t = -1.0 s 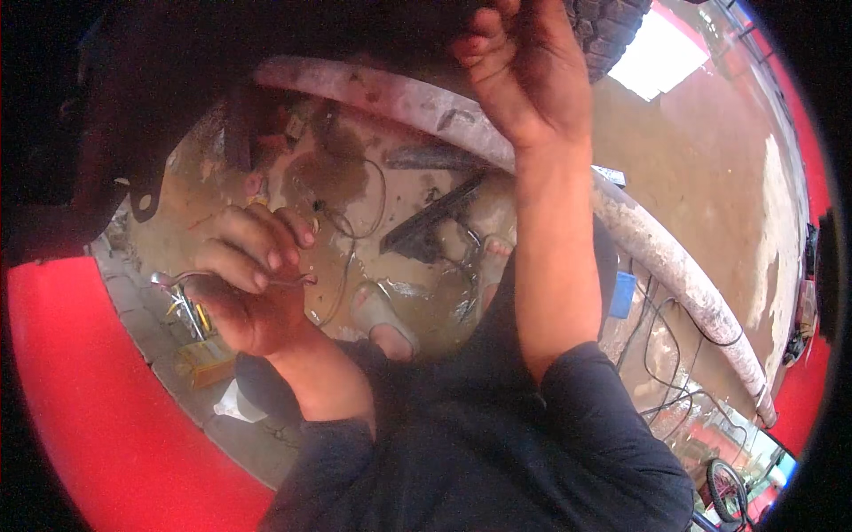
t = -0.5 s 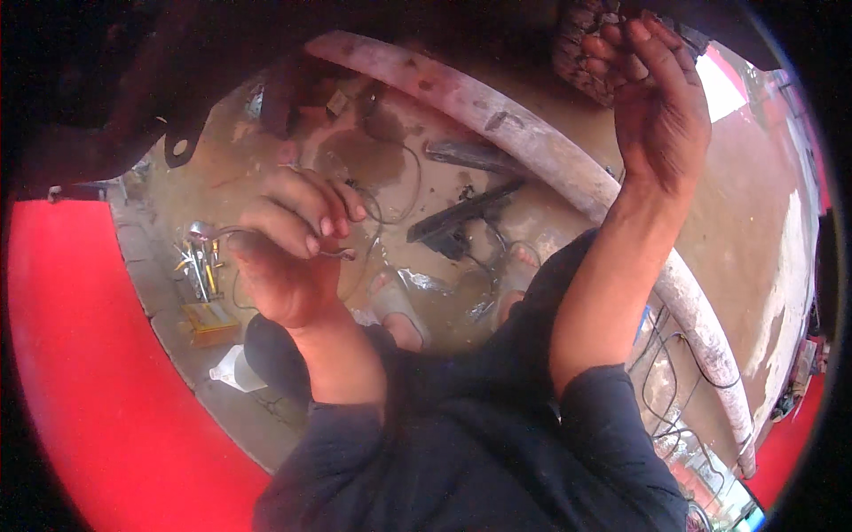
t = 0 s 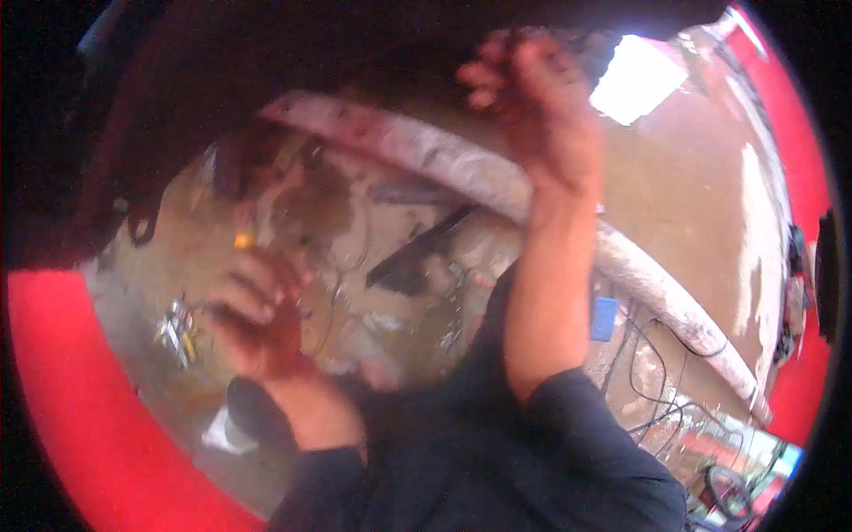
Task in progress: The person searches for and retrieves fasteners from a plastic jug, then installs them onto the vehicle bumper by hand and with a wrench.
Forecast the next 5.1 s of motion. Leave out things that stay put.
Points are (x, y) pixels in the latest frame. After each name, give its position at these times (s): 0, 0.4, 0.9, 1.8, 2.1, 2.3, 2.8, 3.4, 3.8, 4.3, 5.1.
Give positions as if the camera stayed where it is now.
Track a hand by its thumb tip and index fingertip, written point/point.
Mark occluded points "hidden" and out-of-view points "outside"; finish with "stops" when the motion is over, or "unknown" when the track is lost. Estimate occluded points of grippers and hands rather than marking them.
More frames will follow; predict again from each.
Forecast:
silver offset ring wrench: (248, 311) (259, 277) (293, 239) (345, 189) (357, 195) (360, 212) (353, 215) (371, 218) (363, 224) (374, 228) (379, 228)
left hand: (209, 321)/(264, 316) (250, 278)/(293, 294) (265, 269)/(309, 274) (345, 188)/(353, 176) (351, 196)/(363, 182) (358, 208)/(368, 198) (347, 213)/(356, 198) (368, 222)/(378, 206) (362, 224)/(376, 207) (374, 226)/(387, 212) (378, 229)/(390, 217)
right hand: (553, 36)/(517, 38) (542, 35)/(484, 60) (533, 47)/(498, 55) (569, 51)/(525, 47) (564, 55)/(509, 47) (565, 51)/(512, 41) (540, 45)/(497, 50) (550, 52)/(518, 46) (571, 52)/(530, 41) (570, 53)/(519, 41) (560, 53)/(521, 44)

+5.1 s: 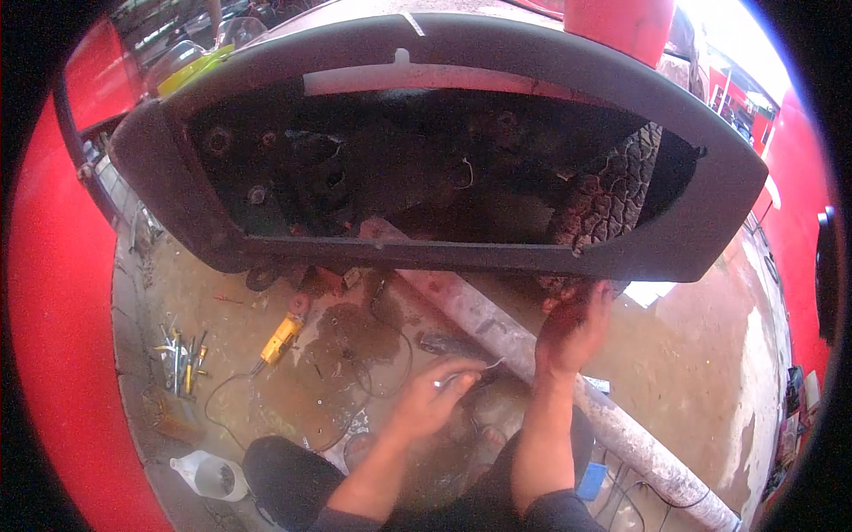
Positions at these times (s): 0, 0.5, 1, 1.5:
right hand: (613, 285)/(593, 274) (615, 284)/(588, 277) (618, 283)/(603, 291) (615, 282)/(597, 283)

